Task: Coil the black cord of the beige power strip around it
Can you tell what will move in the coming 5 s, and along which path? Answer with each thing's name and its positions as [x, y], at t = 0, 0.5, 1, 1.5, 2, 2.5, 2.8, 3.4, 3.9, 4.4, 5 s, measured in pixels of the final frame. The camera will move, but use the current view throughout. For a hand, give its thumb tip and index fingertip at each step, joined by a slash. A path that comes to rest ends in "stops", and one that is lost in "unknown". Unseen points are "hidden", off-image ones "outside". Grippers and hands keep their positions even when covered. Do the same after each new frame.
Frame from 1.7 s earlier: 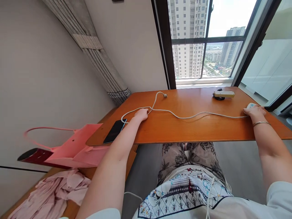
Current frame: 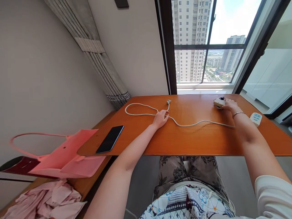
beige power strip with black cord: [219, 103] [209, 69] [248, 55] [253, 118] [242, 124] [244, 118] [266, 111] [268, 124] [266, 133] [265, 128] [272, 127]
left hand: [168, 115]/[169, 113] [193, 111]/[183, 101] [178, 92]/[186, 95] [157, 102]/[156, 107] [140, 124]/[131, 119] [180, 124]/[181, 109] [183, 115]/[183, 114] [143, 78]/[141, 84] [164, 117]/[162, 117] [168, 125]/[172, 120] [167, 122]/[174, 116]
right hand: [216, 103]/[220, 96] [206, 77]/[208, 69] [239, 78]/[232, 64] [247, 124]/[252, 113] [240, 134]/[242, 123] [240, 129]/[245, 115] [253, 122]/[265, 107] [261, 130]/[267, 119] unknown

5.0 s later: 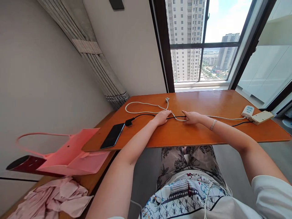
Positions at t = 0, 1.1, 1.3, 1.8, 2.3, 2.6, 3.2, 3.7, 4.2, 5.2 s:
beige power strip with black cord: [262, 117] [221, 123] [211, 124] [196, 120] [167, 132] [165, 130] [186, 120] [195, 128] [189, 131] [184, 130]
small white power strip with white cord: [248, 111] [209, 113] [202, 114] [189, 112] [171, 115] [173, 112] hidden hidden hidden hidden
left hand: [166, 118]/[172, 113] [187, 110]/[186, 105] [198, 119]/[195, 103] [189, 106]/[186, 110] [174, 105]/[171, 108] [162, 86]/[160, 99] [179, 90]/[177, 100] [171, 94]/[185, 105] [188, 107]/[185, 107] [182, 110]/[182, 107]

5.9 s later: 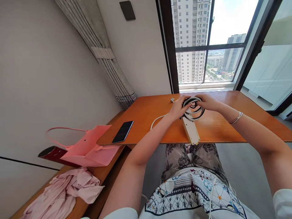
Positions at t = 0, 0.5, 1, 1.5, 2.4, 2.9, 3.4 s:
beige power strip with black cord: [191, 130] [193, 132] [195, 125] [201, 121] [198, 142] [198, 132] [195, 133]
small white power strip with white cord: hidden hidden hidden hidden [202, 114] [204, 110] [189, 114]
left hand: [191, 104]/[191, 97] [193, 104]/[191, 103] [189, 99]/[188, 97] [191, 101]/[197, 85] [194, 107]/[195, 90] [169, 112]/[166, 109] [173, 94]/[172, 95]
right hand: [197, 103]/[193, 105] [195, 99]/[197, 102] [191, 99]/[192, 100] [192, 95]/[193, 95] [191, 88]/[194, 87] [197, 91]/[198, 92] [187, 96]/[190, 96]

